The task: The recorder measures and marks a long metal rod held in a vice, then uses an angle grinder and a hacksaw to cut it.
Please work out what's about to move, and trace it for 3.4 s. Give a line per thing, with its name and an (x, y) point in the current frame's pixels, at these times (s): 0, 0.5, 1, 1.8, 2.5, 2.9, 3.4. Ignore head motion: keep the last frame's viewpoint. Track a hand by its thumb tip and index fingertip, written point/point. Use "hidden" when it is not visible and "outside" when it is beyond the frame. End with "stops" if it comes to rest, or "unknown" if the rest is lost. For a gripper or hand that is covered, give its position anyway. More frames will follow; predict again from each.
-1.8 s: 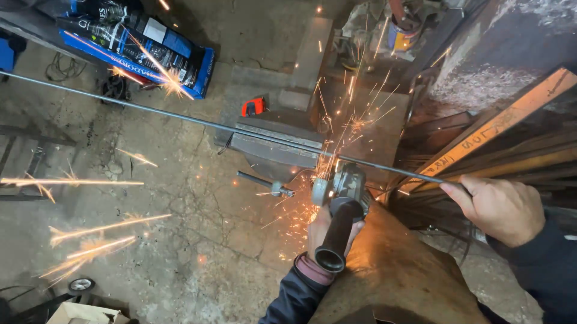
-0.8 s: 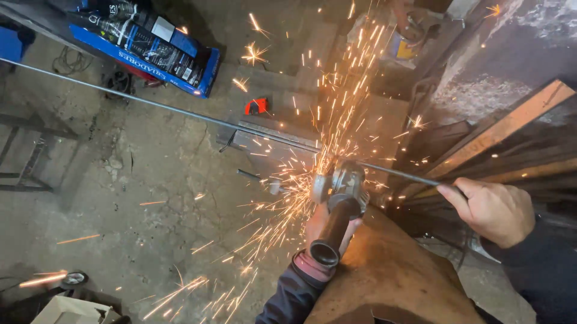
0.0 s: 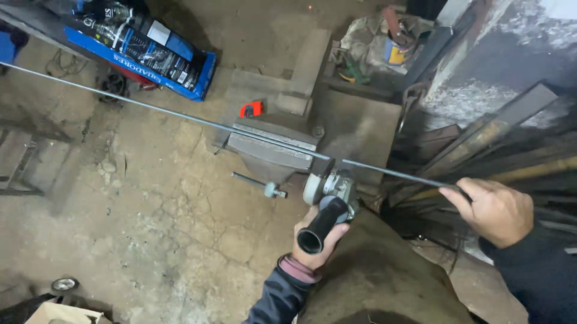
orange and black angle grinder: (334, 202) (338, 226) (319, 245) (388, 161) (372, 136) (366, 129) (381, 127)
short metal rod offcut: (410, 177) (418, 201) (417, 215) outside (435, 276) hidden hidden
left hand: (345, 225)/(337, 204) (343, 258)/(335, 235) (304, 268)/(314, 249) (395, 173)/(396, 168) (386, 145)/(376, 134) (381, 136)/(367, 127) (342, 223)/(337, 192)
right hand: (443, 189)/(465, 192) (455, 210)/(471, 201) (443, 253)/(447, 257) outside (432, 272)/(434, 271) (406, 279)/(419, 278) (387, 297)/(398, 299)

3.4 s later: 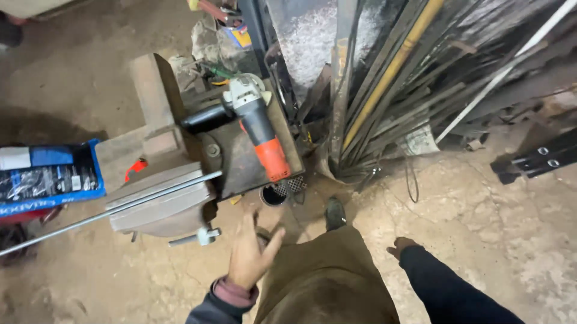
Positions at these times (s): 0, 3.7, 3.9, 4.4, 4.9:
long metal rod: (113, 211) (256, 166) (240, 168) (256, 169) (258, 162)
silver vice handle: (194, 238) (194, 238) (194, 238) (194, 238) (246, 242)
left hand: (281, 232)/(259, 209) (121, 231)/(110, 245) (109, 232)/(107, 245) (117, 231)/(95, 247) (94, 230)/(75, 247)
right hand: (386, 249)/(395, 243) (190, 187)/(218, 165) (182, 190)/(214, 166) (218, 197)/(234, 181) (203, 267)/(208, 246)

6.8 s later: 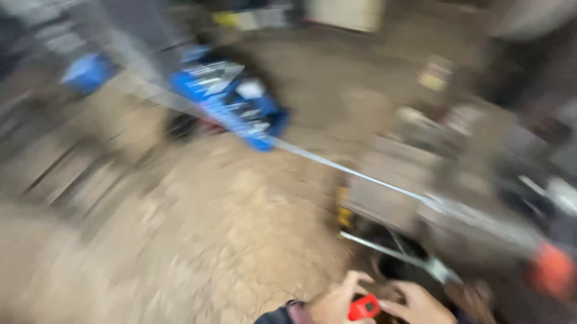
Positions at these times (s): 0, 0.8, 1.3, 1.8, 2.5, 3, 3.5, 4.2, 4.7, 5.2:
red tape measure: (363, 308) (396, 279) (488, 285) outside outside outside (554, 235) (545, 232) (540, 234) (533, 234)
left hand: (370, 320)/(367, 277) (379, 279)/(384, 275) unknown
right hand: (384, 304)/(380, 297) outside outside outside outside outside outside outside outside outside

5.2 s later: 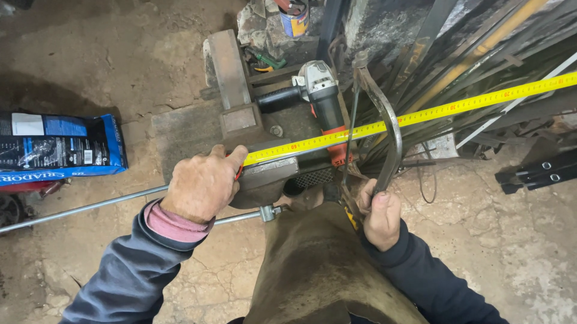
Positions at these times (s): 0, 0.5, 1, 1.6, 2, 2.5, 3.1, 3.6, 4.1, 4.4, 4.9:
red tape measure: (237, 168) (236, 169) (249, 136) (188, 126) (199, 141) stops
hacksaw with yellow handle: (372, 147) (369, 148) (370, 146) (373, 142) (382, 144) (371, 138) (370, 161) (374, 158) (381, 175) (378, 135) (396, 187)
left hand: (233, 177)/(237, 156) (233, 180)/(238, 154) (245, 145)/(254, 120) (201, 123)/(178, 112) (194, 109)/(173, 95) (371, 266)/(350, 231) (392, 265)/(378, 255) (409, 269)/(402, 280) (419, 277)/(410, 272) (409, 236)/(399, 235) (357, 270)/(347, 261)
right hand: (384, 194)/(365, 205) (379, 192)/(362, 204) (381, 192)/(365, 205) (383, 189)/(366, 204) (393, 187)/(376, 205) (392, 146)/(381, 176) (382, 104)/(375, 117) (352, 126)/(359, 129) (356, 130)/(358, 130) (387, 78)/(370, 98) (407, 203)/(408, 210)

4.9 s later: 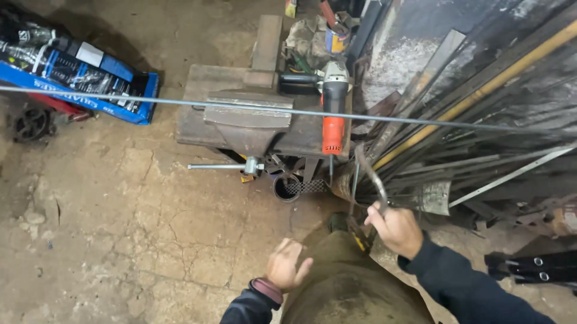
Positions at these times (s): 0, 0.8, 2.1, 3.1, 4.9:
orange and black angle grinder: (334, 103) (349, 100) (323, 208) (351, 153) (354, 163)
hacksaw with yellow handle: (368, 193) (366, 111) hidden hidden hidden
left hand: (311, 261)/(305, 250) (356, 125)/(333, 123) (331, 250)/(323, 224) (360, 199)/(344, 177) (372, 188)/(348, 181)
right hand: (373, 209)/(373, 219) (359, 130)/(360, 125) (305, 270)/(311, 257) (336, 213)/(355, 201) (387, 185)/(393, 147)

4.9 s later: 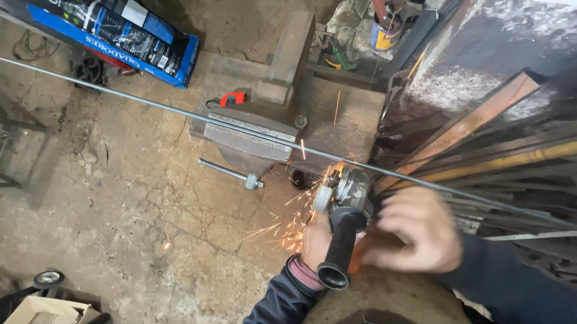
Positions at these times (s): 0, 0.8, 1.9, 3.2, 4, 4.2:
left hand: (361, 236)/(339, 217) (363, 231)/(341, 211) (367, 229)/(348, 209) stops
right hand: (368, 256)/(383, 218) (439, 190)/(463, 192) (439, 192)/(463, 200) stops

